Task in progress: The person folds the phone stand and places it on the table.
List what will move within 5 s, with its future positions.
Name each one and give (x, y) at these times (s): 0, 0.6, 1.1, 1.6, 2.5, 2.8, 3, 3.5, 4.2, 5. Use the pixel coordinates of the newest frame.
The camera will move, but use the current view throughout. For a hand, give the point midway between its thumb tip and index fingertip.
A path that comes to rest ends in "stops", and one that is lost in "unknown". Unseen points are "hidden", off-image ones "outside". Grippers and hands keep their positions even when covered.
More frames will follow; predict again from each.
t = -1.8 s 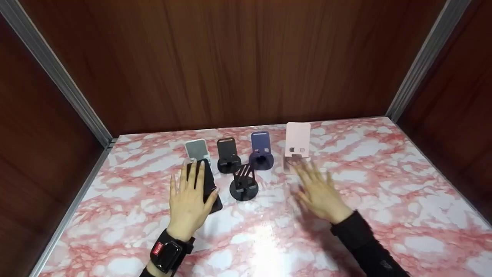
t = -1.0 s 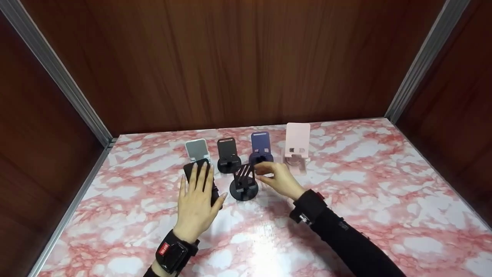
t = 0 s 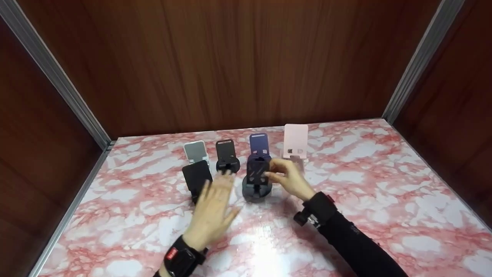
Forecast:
black slotted phone stand with round base: (257, 178) (268, 172) (267, 176) (267, 177) (266, 175) (266, 176) (266, 176) (267, 178) (269, 180) (266, 175)
left hand: (241, 188) (255, 179) (255, 170) (260, 177) (258, 176) (258, 176) (258, 176) (258, 175) (260, 176) (258, 170)
right hand: (270, 172) (285, 166) (282, 170) (283, 170) (283, 171) (282, 172) (282, 173) (282, 176) (283, 179) (283, 164)

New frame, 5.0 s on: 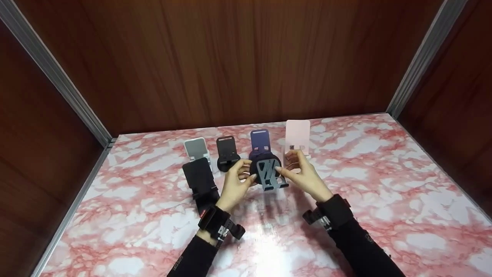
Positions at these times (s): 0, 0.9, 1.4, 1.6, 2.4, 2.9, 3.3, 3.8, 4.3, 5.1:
black slotted phone stand with round base: (268, 172) (268, 171) (268, 173) (268, 174) (268, 176) (268, 178) (268, 177) (269, 176) (273, 174) (284, 168)
right hand: (285, 160) (281, 163) (281, 166) (280, 167) (280, 169) (279, 170) (280, 168) (281, 167) (285, 165) (296, 160)

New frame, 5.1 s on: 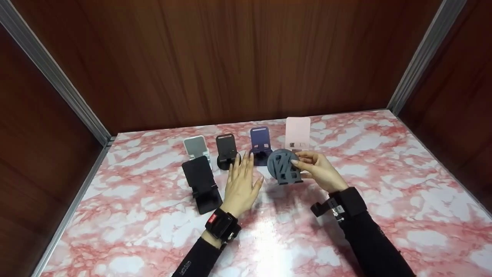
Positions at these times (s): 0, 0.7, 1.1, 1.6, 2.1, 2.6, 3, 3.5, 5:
black slotted phone stand with round base: (284, 166) (310, 155) (333, 155) (336, 166) (339, 169) (340, 170) (340, 171) (339, 171) hidden
right hand: (296, 157) (323, 146) (346, 145) (348, 154) (352, 157) (353, 159) (353, 160) (352, 159) (311, 137)

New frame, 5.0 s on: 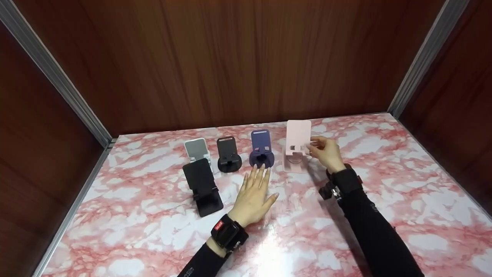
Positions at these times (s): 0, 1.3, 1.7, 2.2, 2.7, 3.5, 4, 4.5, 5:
pink phone stand: (298, 145) (298, 161) (293, 163) (285, 168) (282, 167) (278, 167) stops
right hand: (311, 140) (316, 155) (312, 158) (303, 163) (301, 161) (298, 167) (298, 171) stops

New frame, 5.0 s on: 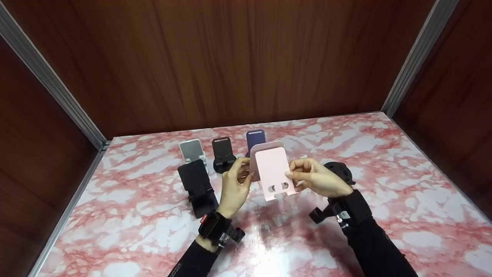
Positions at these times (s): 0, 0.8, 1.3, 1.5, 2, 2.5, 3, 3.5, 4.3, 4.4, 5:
right hand: (293, 174) (289, 157) (288, 160) (288, 161) (287, 162) (286, 164) (286, 168) stops

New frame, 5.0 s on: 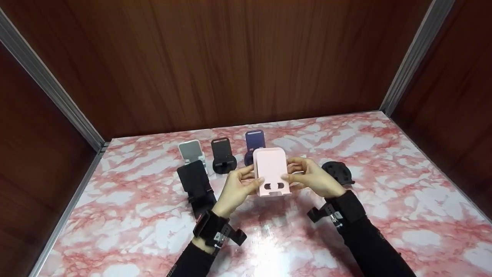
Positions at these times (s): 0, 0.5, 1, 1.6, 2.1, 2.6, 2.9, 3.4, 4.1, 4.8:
pink phone stand: (271, 171) (271, 171) (277, 166) (300, 156) (303, 167) (303, 171) (304, 171) (304, 174) (296, 175) (296, 175)
left hand: (264, 170) (265, 170) (267, 166) (264, 160) (255, 155) (251, 153) (241, 150) (222, 149) (191, 163) (194, 169)
right hand: (285, 169) (286, 168) (292, 163) (316, 149) (315, 161) (317, 163) (317, 163) (318, 162) (313, 157) (293, 159)

